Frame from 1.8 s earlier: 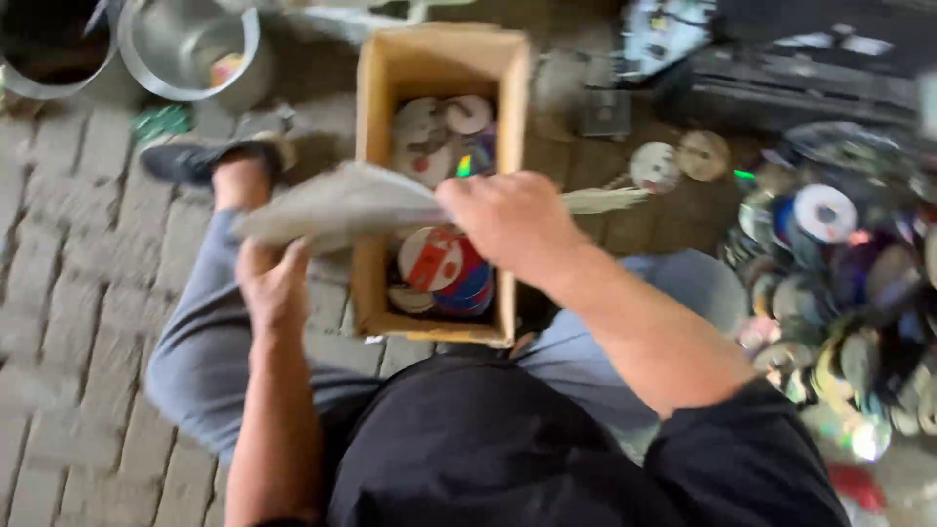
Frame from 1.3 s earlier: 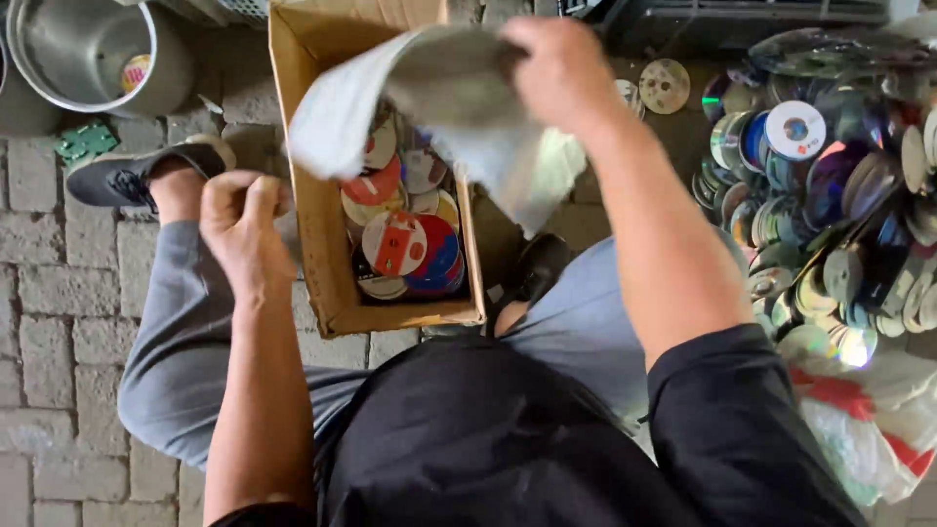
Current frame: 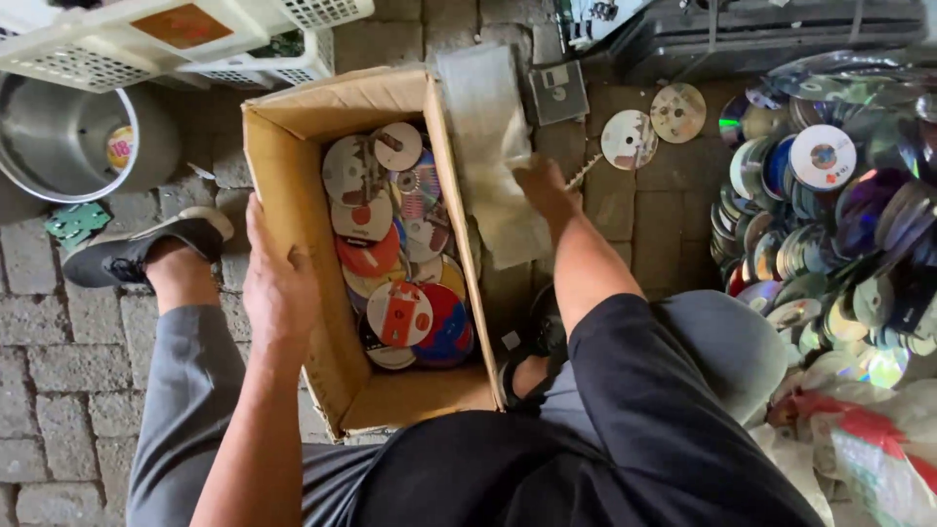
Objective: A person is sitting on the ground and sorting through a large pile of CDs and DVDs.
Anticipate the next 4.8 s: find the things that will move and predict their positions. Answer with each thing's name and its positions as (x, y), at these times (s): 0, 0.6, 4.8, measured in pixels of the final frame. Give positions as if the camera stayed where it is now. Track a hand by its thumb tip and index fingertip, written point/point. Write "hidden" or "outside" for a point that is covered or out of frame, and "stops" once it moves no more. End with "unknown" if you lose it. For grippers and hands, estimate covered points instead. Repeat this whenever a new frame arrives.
translucent plastic sheet: (493, 154) (470, 174) (470, 174)
right hand: (519, 174)/(526, 166) (525, 178)/(548, 160) (797, 192)/(829, 162)

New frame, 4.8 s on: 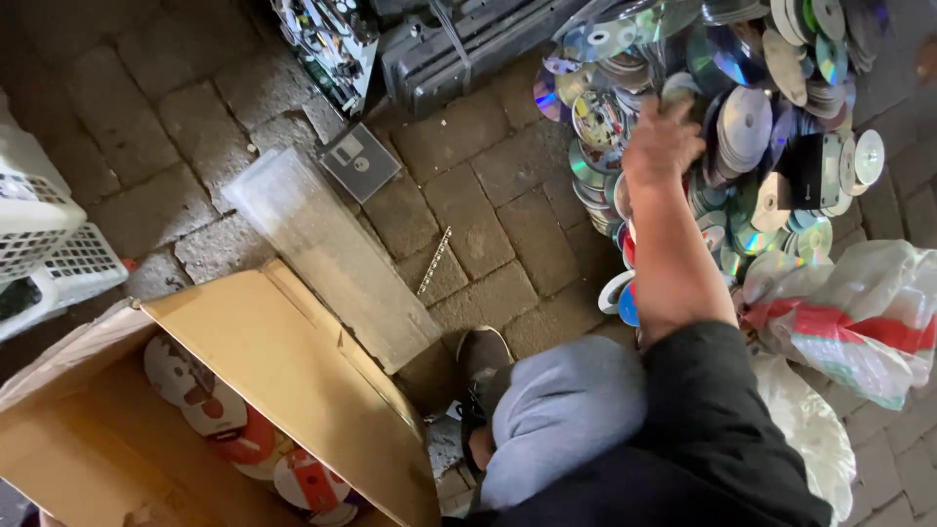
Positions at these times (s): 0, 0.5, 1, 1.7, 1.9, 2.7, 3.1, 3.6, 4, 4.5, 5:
open cardboard box: hidden hidden (217, 428) (235, 503) outside (227, 516) stops
stack of assorted discs: (679, 100) (689, 107) (717, 145) (702, 376) outside outside outside outside outside outside outside
right hand: (639, 150)/(653, 108) (641, 164)/(660, 124) (693, 201)/(696, 166) (723, 396)/(764, 309) outside outside outside outside outside (249, 522)/(232, 506) outside

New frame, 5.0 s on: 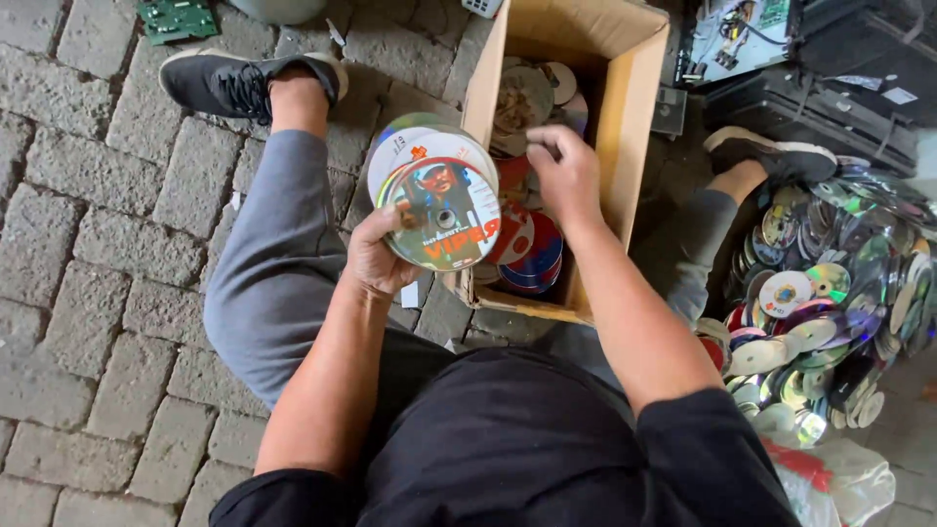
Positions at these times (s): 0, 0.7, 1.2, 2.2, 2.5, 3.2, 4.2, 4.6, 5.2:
stack of assorted discs: (433, 195) (439, 175) (434, 179) (413, 172) (407, 170) (411, 170) (427, 167) stops
movie disc with orange lettering: (445, 217) (487, 212) (514, 184) (549, 112) (514, 114) stops
red and cream Faber-Castell disc: hidden (450, 198) (453, 205) (433, 197) (432, 193) (432, 195) (462, 202) (482, 200) (498, 184)
left hand: (407, 198)/(419, 189) (440, 215)/(425, 166) (433, 207)/(417, 162) (398, 195)/(396, 156) (395, 188)/(393, 154) (399, 189)/(389, 151) (439, 183)/(410, 149) (420, 187)/(405, 166) (435, 187)/(421, 167)
right hand: (534, 144)/(530, 131) (509, 212)/(521, 203) (555, 188)/(556, 205) (560, 123)/(551, 129) (559, 188)/(540, 185) (537, 205)/(535, 195) (476, 212)/(490, 189) (495, 209)/(504, 200) (510, 196)/(522, 189)

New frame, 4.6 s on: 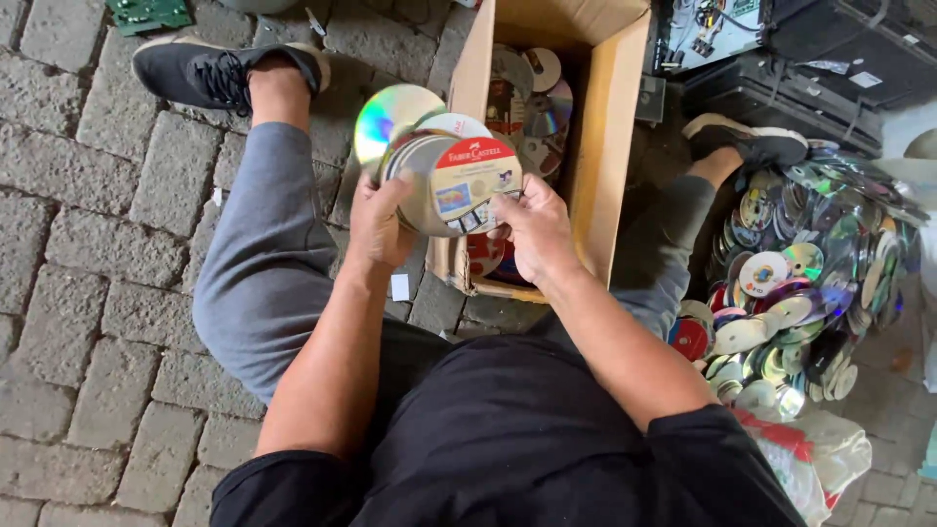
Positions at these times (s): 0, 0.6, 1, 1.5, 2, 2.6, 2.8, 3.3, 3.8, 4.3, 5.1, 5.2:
stack of assorted discs: (422, 161) (420, 158) (421, 153) (398, 142) (386, 135) (399, 138) (399, 140) (405, 139) (403, 143) (428, 151) (418, 141) (412, 140)
red and cream Faber-Castell disc: (476, 186) (493, 168) (498, 164) (507, 165) (535, 113) (540, 91) (541, 93) (539, 98) (538, 86) stops
worn patterned gold disc: hidden hidden hidden (421, 158) (403, 153) (415, 159) (415, 161) (421, 163) (420, 164) (445, 172) (512, 159) (527, 151)
white disc with orange logo: hidden hidden hidden (421, 122) (398, 116) (413, 122) (415, 126) (424, 128) (423, 128) (444, 137) (435, 123) (428, 120)
left hand: (413, 175)/(397, 154) (427, 175)/(412, 155) (413, 169)/(410, 155) (402, 166)/(390, 144) (381, 163)/(368, 140) (383, 165)/(380, 138) (383, 169)/(382, 144) (387, 169)/(394, 150) (377, 167)/(394, 162) (412, 172)/(406, 161) (402, 162)/(404, 144) (396, 161)/(394, 143)
right hand: (489, 195)/(496, 187) (503, 181)/(514, 175) (508, 175)/(519, 173) (518, 179)/(531, 172) (537, 126)/(543, 128) (539, 101)/(543, 125) (529, 127)/(540, 100) (520, 150)/(531, 117) (474, 186)/(492, 121) (534, 142)/(520, 132) (537, 157)/(552, 155) (553, 148)/(565, 146)

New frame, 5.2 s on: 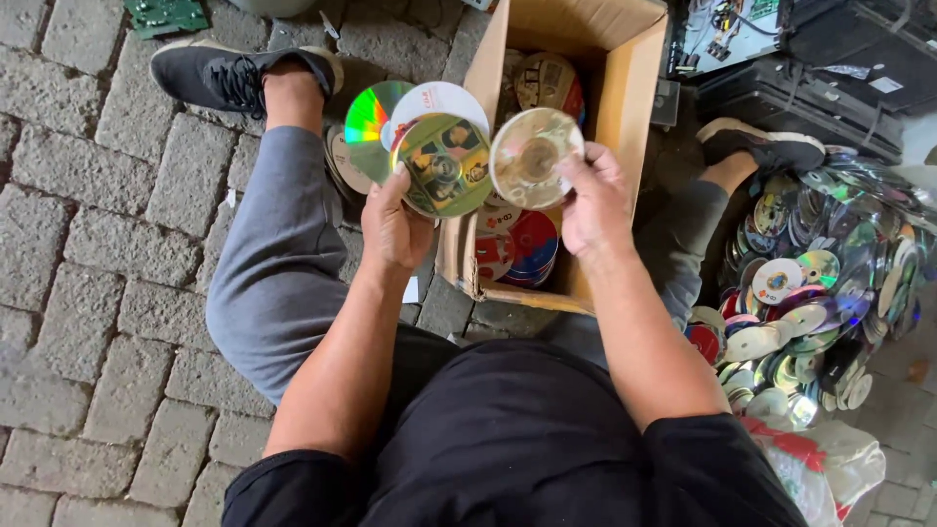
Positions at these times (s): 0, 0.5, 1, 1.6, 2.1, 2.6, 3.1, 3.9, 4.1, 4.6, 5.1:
stack of assorted discs: (422, 146) (429, 149) (435, 153) (407, 142) (461, 169) (509, 178) (513, 196) (527, 210) (525, 205) (506, 202) (424, 196)
worn patterned gold disc: (536, 158) (500, 192) (493, 200) (549, 205) (536, 259) stops
green picture disc: (444, 165) (452, 171) (472, 181) (541, 209) hidden hidden hidden hidden hidden hidden hidden
silver disc with purple underside: hidden hidden hidden (429, 165) (475, 202) (540, 234) (645, 239) (553, 255) (559, 253) (595, 230) (576, 203)
yellow and red picture disc: hidden hidden hidden hidden hidden (521, 201) (519, 224) (537, 242) (537, 239) (562, 214) (555, 202)
white disc with orange logo: (438, 127) (446, 136) (456, 144) (417, 126) (462, 161) (492, 161) (485, 165) (487, 180) (488, 179) (482, 192) (421, 142)
left hand: (405, 167)/(403, 150) (420, 168)/(416, 150) (425, 168)/(419, 150) (392, 162)/(384, 139) (444, 179)/(447, 163) (491, 197)/(488, 180) (495, 196)/(493, 180) (519, 215)/(511, 193) (521, 206)/(509, 189) (517, 222)/(501, 204) (427, 218)/(408, 186)
right hand: (563, 156)/(574, 154) (522, 176)/(532, 165) (510, 190)/(522, 177) (567, 187)/(549, 189) (553, 176)/(546, 159) (548, 220)/(562, 179) (643, 247)/(666, 251) (562, 263)/(567, 240) (571, 259)/(588, 229) (595, 237)/(607, 222) (574, 198)/(566, 176)

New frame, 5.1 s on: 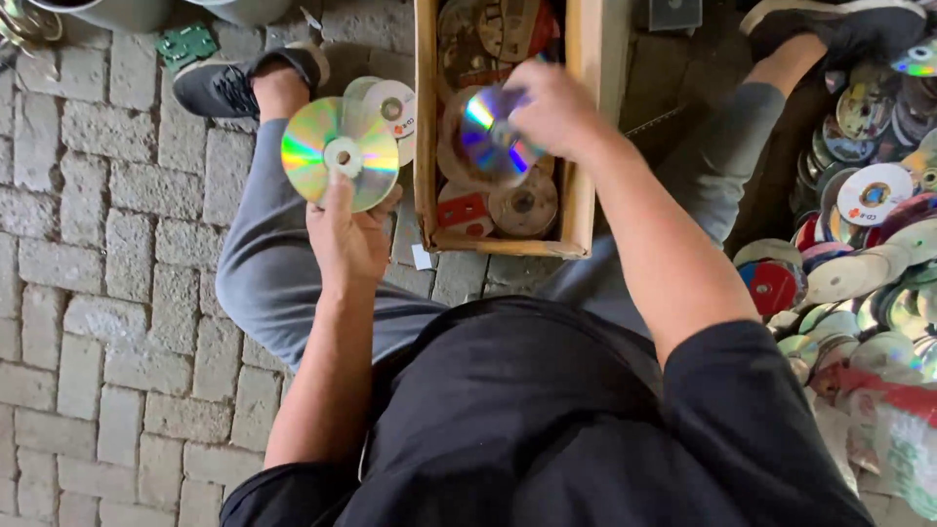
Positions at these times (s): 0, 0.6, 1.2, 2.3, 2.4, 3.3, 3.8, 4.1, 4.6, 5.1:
stack of assorted discs: (341, 155) (392, 168) (413, 162) (459, 162) (460, 169) (475, 200) (476, 180) hidden hidden hidden
silver disc with purple underside: (502, 133) (515, 137) (531, 138) (529, 77) stops
shiny green-tinted disc: (341, 155) (392, 168) (413, 162) (459, 162) (460, 169) (475, 200) (476, 180) (507, 167) (500, 172) (470, 168)
silver disc with cartoon label: hidden hidden hidden hidden hidden hidden hidden (435, 155) (450, 174) (449, 153)
left hand: (339, 175)/(332, 149) (364, 190)/(381, 163) (393, 178)/(411, 162) (403, 169)/(439, 172) (409, 176)/(442, 177) (427, 209)/(451, 197) (418, 185)/(433, 190) (385, 166)/(402, 172) (413, 183)/(429, 170) (450, 166)/(437, 141)
right hand: (510, 129)/(500, 108) (532, 122)/(496, 105) (525, 95)/(533, 113) (484, 157)/(494, 139) (488, 160)/(496, 140) (504, 187)/(507, 177) (516, 169)/(516, 149) (546, 161)/(542, 152) (511, 180)/(512, 171) (541, 152)/(527, 142)

